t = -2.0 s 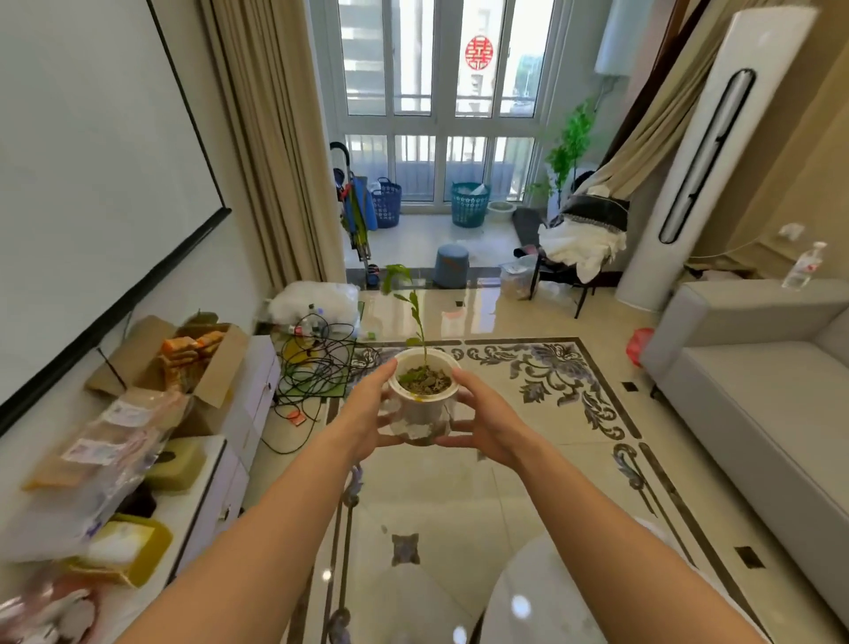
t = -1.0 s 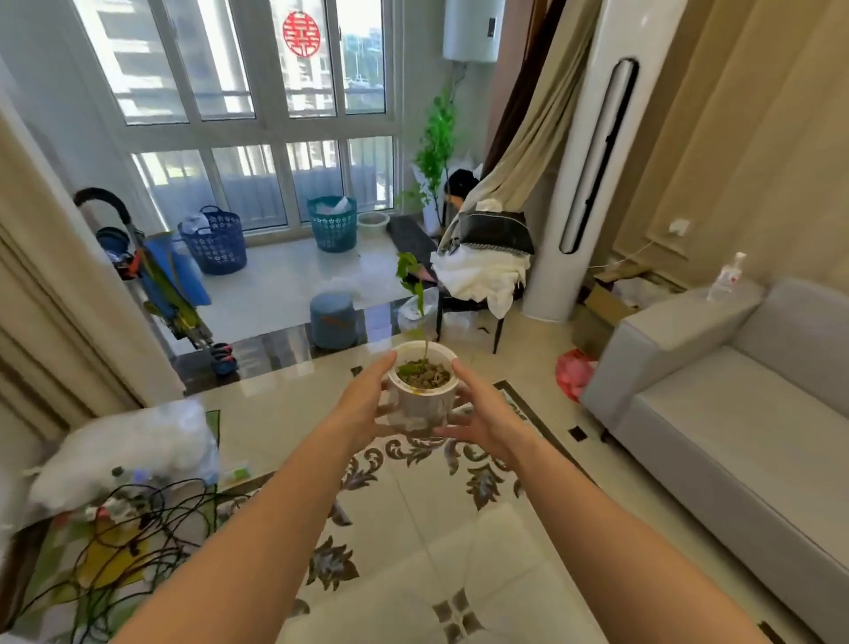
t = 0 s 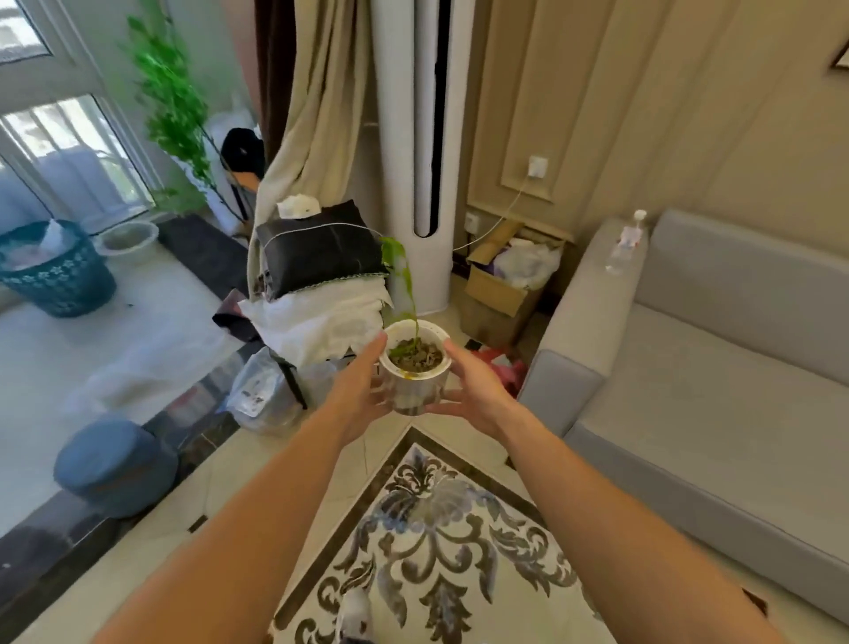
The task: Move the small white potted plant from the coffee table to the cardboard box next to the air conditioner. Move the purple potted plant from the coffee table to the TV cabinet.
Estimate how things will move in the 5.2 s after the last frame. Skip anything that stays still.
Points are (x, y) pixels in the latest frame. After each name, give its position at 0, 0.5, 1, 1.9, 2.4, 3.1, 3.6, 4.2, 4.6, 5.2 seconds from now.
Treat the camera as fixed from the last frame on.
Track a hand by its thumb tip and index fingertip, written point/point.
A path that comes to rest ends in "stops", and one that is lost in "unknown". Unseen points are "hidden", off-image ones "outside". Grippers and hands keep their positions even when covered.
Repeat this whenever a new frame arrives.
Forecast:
small white potted plant: (415, 364) (467, 262) (486, 274) (464, 332) (472, 342) (476, 340) (476, 340) (476, 340) hidden hidden
left hand: (390, 337)/(399, 354) (455, 243)/(459, 259) (475, 261)/(482, 270) (457, 324)/(461, 328) (467, 337)/(472, 339) (481, 300)/(482, 301) (566, 234)/(572, 236) (775, 347)/(788, 350) outside unknown
right hand: (440, 341)/(427, 347) (490, 256)/(474, 263) (500, 272)/(491, 273) (473, 332)/(468, 333) (480, 340)/(477, 342) (499, 303)/(497, 301) (583, 224)/(579, 228) (834, 376)/(816, 376) outside unknown

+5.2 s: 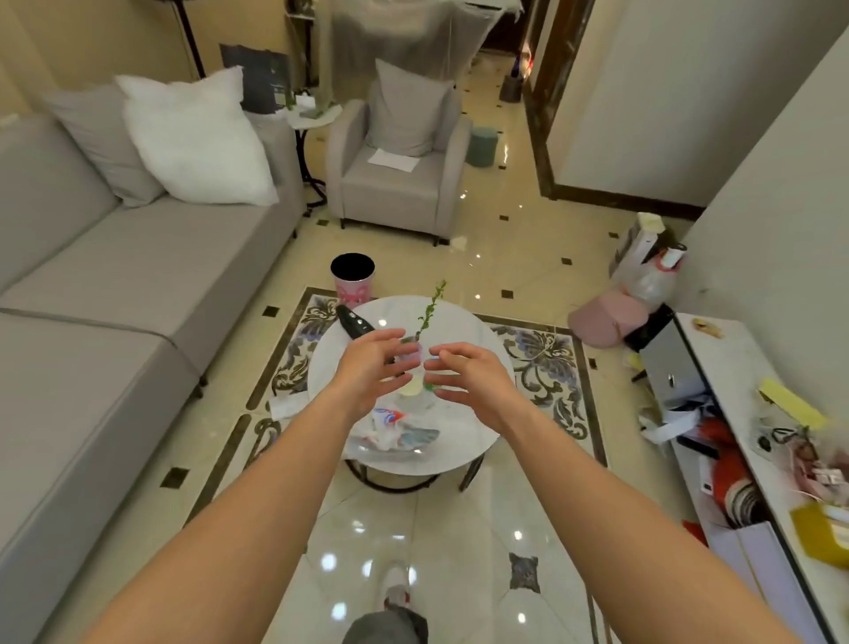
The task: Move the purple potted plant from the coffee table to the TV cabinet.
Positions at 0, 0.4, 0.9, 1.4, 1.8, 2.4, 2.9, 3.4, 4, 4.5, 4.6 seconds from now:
purple potted plant: (411, 349) (411, 349) (411, 349) (411, 349) (411, 349) (411, 349) (410, 347) (438, 281) (552, 219) (647, 244) (665, 247)
left hand: (396, 344)/(405, 334) (458, 274)/(465, 267) (474, 260)/(471, 253) (448, 271)/(440, 269) (445, 290)/(435, 295) (433, 340)/(419, 357) (415, 339)/(403, 349) (448, 274)/(434, 285) (550, 212)/(551, 211) (626, 225)/(651, 245) (643, 232)/(660, 244)
right hand: (442, 353)/(430, 354) (495, 268)/(485, 273) (493, 240)/(485, 243) (456, 231)/(451, 234) (417, 254)/(415, 260) (412, 317)/(392, 323) (423, 343)/(403, 350) (453, 273)/(429, 283) (569, 217)/(546, 235) (639, 237)/(640, 253) (649, 240)/(663, 254)

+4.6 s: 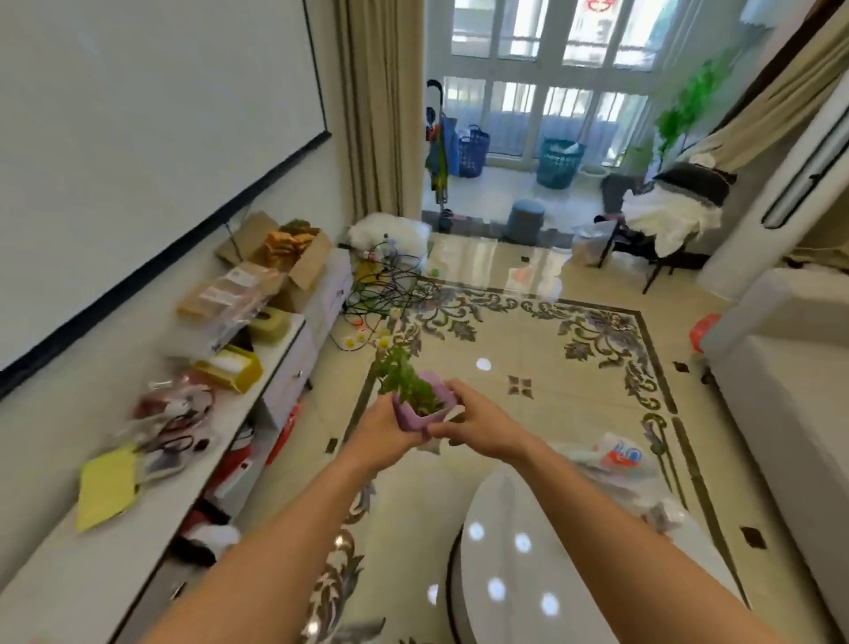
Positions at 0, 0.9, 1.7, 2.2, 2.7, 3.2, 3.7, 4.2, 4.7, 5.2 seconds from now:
purple potted plant: (422, 401) outside outside outside outside outside outside outside outside outside
left hand: (440, 435)/(433, 399) outside outside (20, 612)/outside (4, 627)/outside outside outside outside outside outside
right hand: (427, 431)/(430, 393) outside outside (13, 616)/outside outside outside outside outside outside outside

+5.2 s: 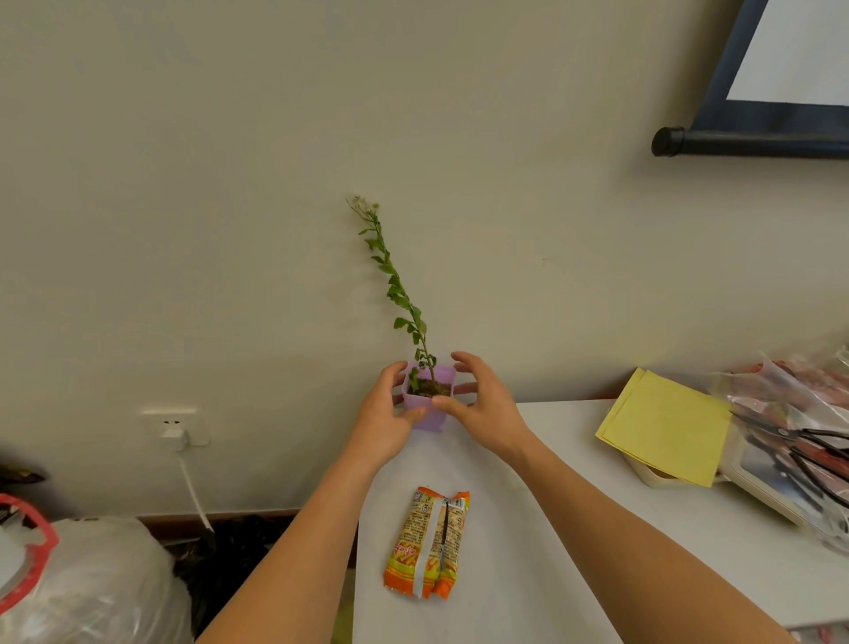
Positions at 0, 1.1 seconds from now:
left hand: (424, 405)/(408, 362) (416, 420)/(392, 367)
right hand: (432, 393)/(451, 354) (428, 413)/(447, 364)

